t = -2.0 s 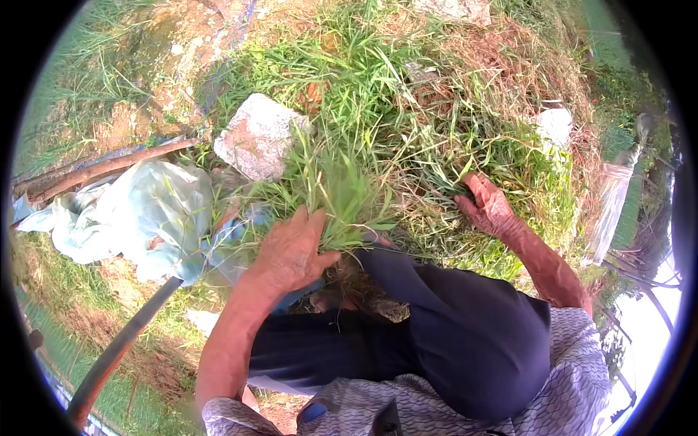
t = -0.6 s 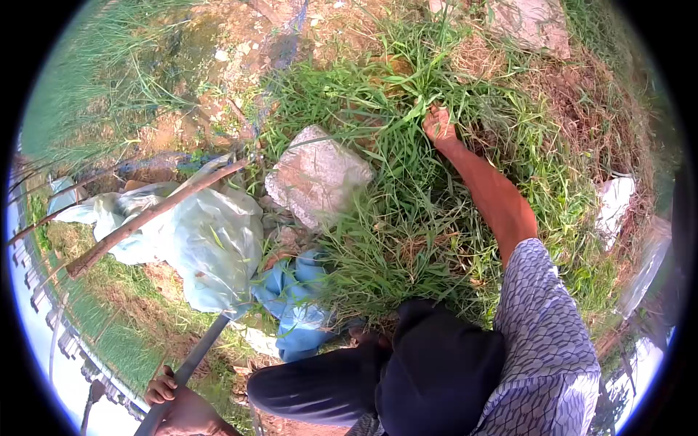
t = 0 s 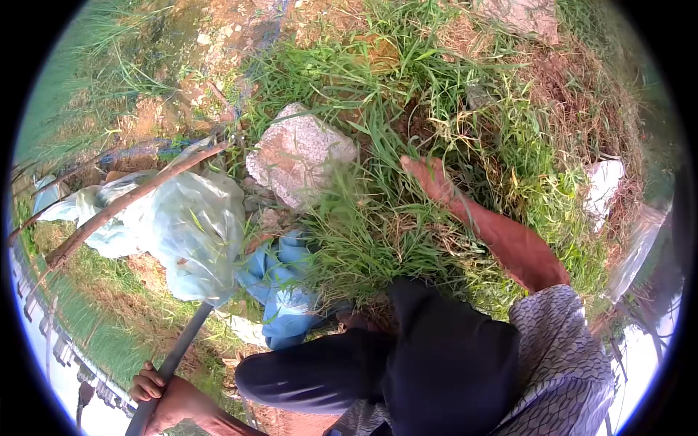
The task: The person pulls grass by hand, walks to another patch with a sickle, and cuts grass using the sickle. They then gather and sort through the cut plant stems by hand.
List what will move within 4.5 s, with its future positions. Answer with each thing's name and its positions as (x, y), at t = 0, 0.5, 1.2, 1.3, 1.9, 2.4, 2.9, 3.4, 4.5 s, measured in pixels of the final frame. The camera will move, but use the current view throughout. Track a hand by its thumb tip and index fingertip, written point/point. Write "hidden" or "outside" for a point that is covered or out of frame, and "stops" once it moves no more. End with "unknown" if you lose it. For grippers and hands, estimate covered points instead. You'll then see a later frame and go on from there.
tuft of green grass: (390, 136) (332, 77) (371, 130) (364, 76) (382, 62) (387, 52) (380, 48) (382, 32) (390, 140)
right hand: (405, 149)/(409, 136) (351, 93)/(358, 77) (381, 149)/(384, 128) (403, 101)/(399, 74) (406, 85)/(409, 86) (401, 90)/(405, 88) (413, 63)/(413, 57) (404, 54)/(408, 52) (413, 173)/(417, 169)

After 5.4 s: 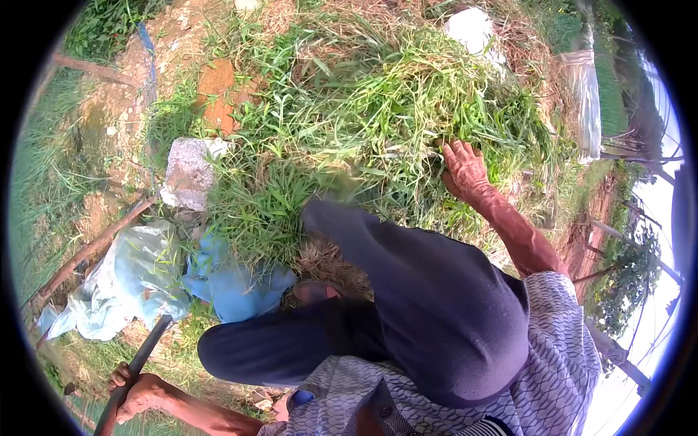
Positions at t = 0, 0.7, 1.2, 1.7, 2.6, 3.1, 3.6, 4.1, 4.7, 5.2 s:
long-handled sickle: hidden (511, 139) (527, 54) (284, 33) (280, 74) (320, 58) (284, 38) stops
small clump of leafy weeds: hidden hidden hidden (173, 113) (173, 113) (173, 113) (173, 113) (173, 113) (173, 136) (162, 103)
left hand: (121, 423)/(113, 382) outside/(125, 407) (120, 427)/(114, 383) (125, 424)/(117, 384) (123, 424)/(118, 389) (123, 423)/(124, 391) (120, 416)/(123, 390) (117, 410)/(122, 390) (123, 411)/(127, 394) (127, 419)/(129, 397)
right hand: (443, 175)/(443, 142) (511, 88)/(514, 95) (546, 15)/(531, 26) (277, 51)/(290, 63) (288, 101)/(303, 107) (350, 105)/(363, 117) (234, 67)/(229, 46) (193, 152)/(212, 144) (183, 135)/(179, 132) (165, 99)/(183, 93)

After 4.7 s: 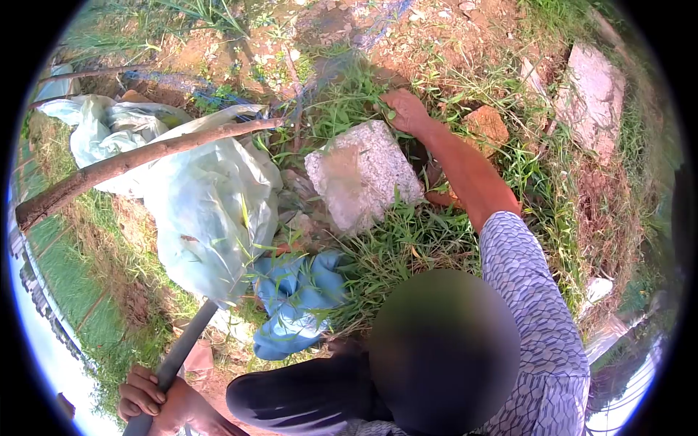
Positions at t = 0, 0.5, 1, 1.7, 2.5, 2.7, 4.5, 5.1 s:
small clump of leafy weeds: (369, 100) (422, 84) (448, 86) (499, 233) hidden hidden hidden hidden
left hand: (131, 427)/(143, 410) outside/(138, 405) (133, 435)/(145, 412) outside/(136, 403) outside/(132, 399) outside/(137, 399) outside unknown
right hand: (378, 112)/(375, 101) (433, 91)/(439, 97) (466, 98)/(469, 100) (506, 254)/(513, 238) (516, 225)/(520, 228) (506, 210)/(505, 214) unknown

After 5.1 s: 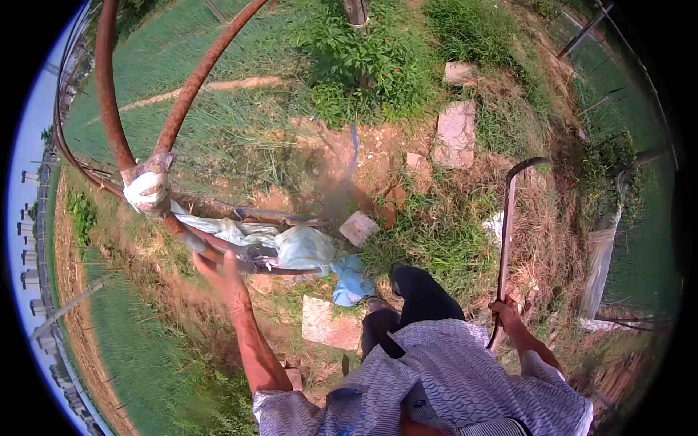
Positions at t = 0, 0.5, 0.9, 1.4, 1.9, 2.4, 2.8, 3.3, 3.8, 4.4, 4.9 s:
long-handled sickle: (506, 234) (499, 286) (492, 283) (469, 230) (482, 216) (510, 153) (508, 148) (486, 120) (511, 64) (526, 108) (535, 101)
left hand: (227, 251)/(200, 246) (219, 240)/(220, 247) (236, 261)/(233, 266) (256, 251)/(253, 256) (313, 187)/(309, 190) (367, 155)/(364, 156) (371, 122)/(372, 123) (411, 61)/(410, 66) (406, 58)/(404, 61) (423, 23)/(422, 24) (479, 26)/(478, 27)
right hand: (490, 303)/(495, 302) (491, 313)/(496, 321) (485, 316)/(486, 323) (462, 265)/(461, 265) (468, 251)/(469, 256) (502, 174)/(501, 180) (496, 178)/(496, 185) (463, 143)/(464, 145) (494, 74)/(494, 78) (510, 118)/(512, 122) (513, 88)/(509, 89)

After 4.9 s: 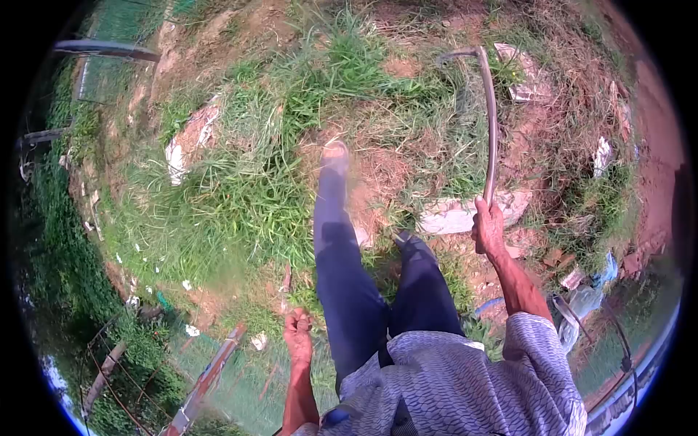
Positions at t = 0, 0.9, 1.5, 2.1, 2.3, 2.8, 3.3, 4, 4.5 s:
long-handled sickle: (492, 131) (401, 133) (393, 160) (400, 129) (401, 108) (415, 101) (386, 111) (359, 165) (368, 153)
bunch of long grass stems: (338, 68) (351, 73) (325, 93) (318, 98) (319, 99) (314, 109) (314, 115) (320, 105) (304, 141)
left hand: (304, 314)/(305, 311) (353, 81)/(349, 82) (326, 102)/(326, 102) (317, 109)/(314, 107) (315, 110)/(312, 108) (315, 123)/(313, 121) (312, 132)/(307, 127) (312, 113)/(319, 94) (293, 154)/(289, 154)
right hand: (478, 198)/(480, 207) (388, 184)/(390, 191) (380, 226)/(380, 233) (385, 191)/(385, 200) (381, 160)/(381, 167) (380, 161)/(377, 170) (368, 175)/(370, 184) (360, 208)/(368, 215) (371, 218)/(375, 226)

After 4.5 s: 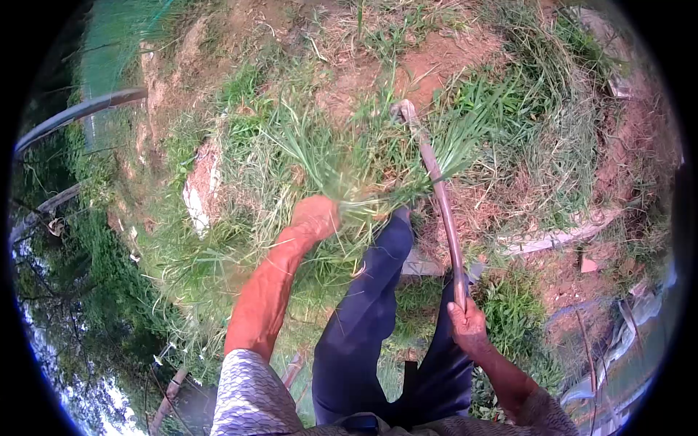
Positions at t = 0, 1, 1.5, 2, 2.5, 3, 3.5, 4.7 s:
long-handled sickle: (441, 196) (536, 247) (487, 36) (599, 194) hidden (600, 176) (396, 159) (370, 113)
bunch of long grass stems: (344, 180) (351, 288) (279, 319) (283, 310) outside (481, 128) stops
left hand: (331, 215)/(325, 213) (329, 328)/(327, 325) (265, 380)/(272, 370) (257, 369)/(256, 360) unknown
right hand: (450, 304)/(455, 307) (511, 345)/(514, 344) (482, 131)/(487, 129) (612, 300)/(617, 297) (609, 375)/(611, 371) (563, 315)/(562, 318) (429, 254)/(438, 261) (397, 219)/(400, 230)

